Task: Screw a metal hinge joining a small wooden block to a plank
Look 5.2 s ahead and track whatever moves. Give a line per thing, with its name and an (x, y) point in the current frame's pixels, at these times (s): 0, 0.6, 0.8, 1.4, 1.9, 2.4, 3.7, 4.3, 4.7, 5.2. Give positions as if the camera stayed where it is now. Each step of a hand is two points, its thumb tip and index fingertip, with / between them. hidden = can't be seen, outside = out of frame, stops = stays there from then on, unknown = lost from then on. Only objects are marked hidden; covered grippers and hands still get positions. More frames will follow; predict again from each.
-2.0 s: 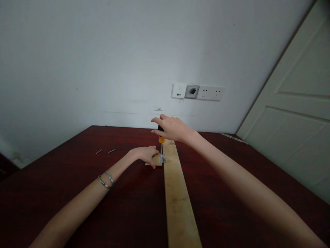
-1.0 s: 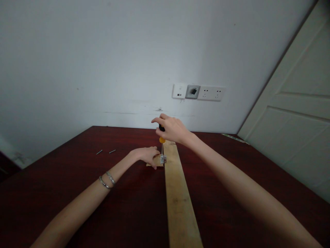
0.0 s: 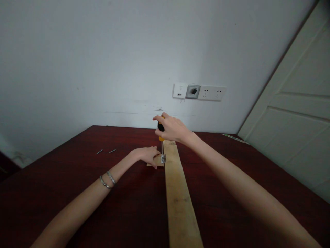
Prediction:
yellow and black screwdriver: (161, 138) (162, 137) (163, 135) (177, 137) (179, 157) (177, 159) stops
left hand: (157, 170)/(159, 158) (157, 170)/(160, 159) (157, 171)/(159, 159) (156, 172)/(160, 157) (160, 162)/(162, 155) (160, 157)/(161, 157) (161, 158)/(162, 158) stops
right hand: (157, 129)/(155, 119) (159, 126)/(155, 118) (160, 124)/(157, 116) (172, 121)/(174, 118) (172, 142)/(173, 142) (171, 146)/(171, 143) stops

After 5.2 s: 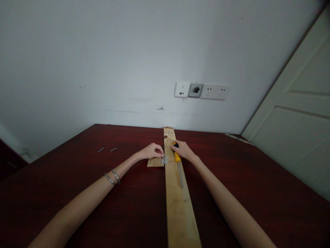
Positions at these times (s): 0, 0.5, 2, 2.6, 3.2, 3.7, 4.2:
right hand: (172, 146)/(172, 145) (172, 146)/(173, 144) (165, 164)/(164, 154) stops

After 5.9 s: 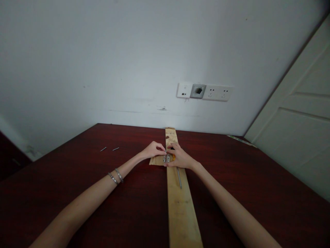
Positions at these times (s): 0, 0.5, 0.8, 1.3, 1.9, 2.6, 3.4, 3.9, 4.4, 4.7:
silver screw: (166, 153) (166, 154) (166, 154) (166, 155) (166, 154) (165, 149) (124, 139) (112, 147) stops
left hand: (167, 154)/(166, 153) (165, 155)/(166, 153) (165, 155)/(166, 154) (166, 155)/(166, 154) (165, 154)/(166, 153) (165, 149)/(164, 149) (124, 138)/(124, 139) (112, 146)/(113, 147) (114, 145)/(114, 145) (129, 146)/(134, 140)
right hand: (165, 166)/(165, 155) (168, 159)/(167, 150) (169, 151)/(168, 152) (167, 153)/(167, 154) (166, 154)/(167, 154) (167, 154)/(167, 155) (171, 148)/(170, 148) (172, 150)/(169, 145) (169, 150)/(172, 140) (169, 151)/(175, 138)

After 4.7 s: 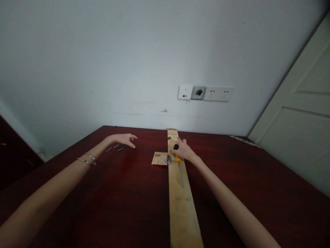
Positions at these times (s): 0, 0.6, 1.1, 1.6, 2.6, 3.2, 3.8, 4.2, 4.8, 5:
yellow and black screwdriver: (178, 159) (178, 159) (178, 156) (179, 139) (168, 141) (167, 141) (169, 141) (170, 140) (173, 136) (175, 135)
left hand: (133, 147)/(138, 140) (161, 169)/(169, 151) (161, 169)/(168, 156) (162, 170)/(167, 157) (163, 169)/(167, 156) (163, 169)/(167, 157) (163, 169)/(167, 158) (163, 170)/(166, 159) (163, 171)/(168, 155) (167, 164)/(169, 154)
right hand: (171, 151)/(177, 139) (174, 154)/(176, 148) (175, 148)/(176, 144) (179, 129)/(184, 118) (170, 136)/(176, 119) (169, 137)/(174, 120) (170, 136)/(176, 119) (172, 135)/(177, 118) (175, 132)/(184, 114) (177, 130)/(186, 112)

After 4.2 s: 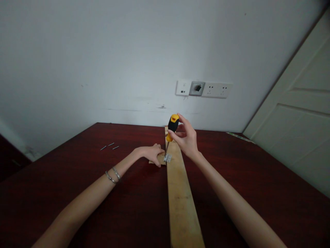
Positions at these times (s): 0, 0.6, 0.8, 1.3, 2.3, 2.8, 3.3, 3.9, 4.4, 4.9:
yellow and black screwdriver: (170, 138) (173, 134) (174, 133) (177, 130) (121, 164) (112, 171) stops
silver screw: (165, 158) (165, 158) (165, 158) (167, 153) (114, 152) (91, 152) stops
left hand: (161, 168)/(164, 156) (161, 169)/(166, 152) (165, 162)/(167, 151) (169, 156)/(167, 155) unknown
right hand: (170, 132)/(177, 114) (174, 129)/(183, 110) (176, 127)/(186, 108) (180, 124)/(190, 106) (114, 155)/(116, 147) (106, 165)/(112, 158) (106, 165)/(113, 155) (121, 150)/(123, 143) (166, 162)/(164, 146) (166, 162)/(165, 148)

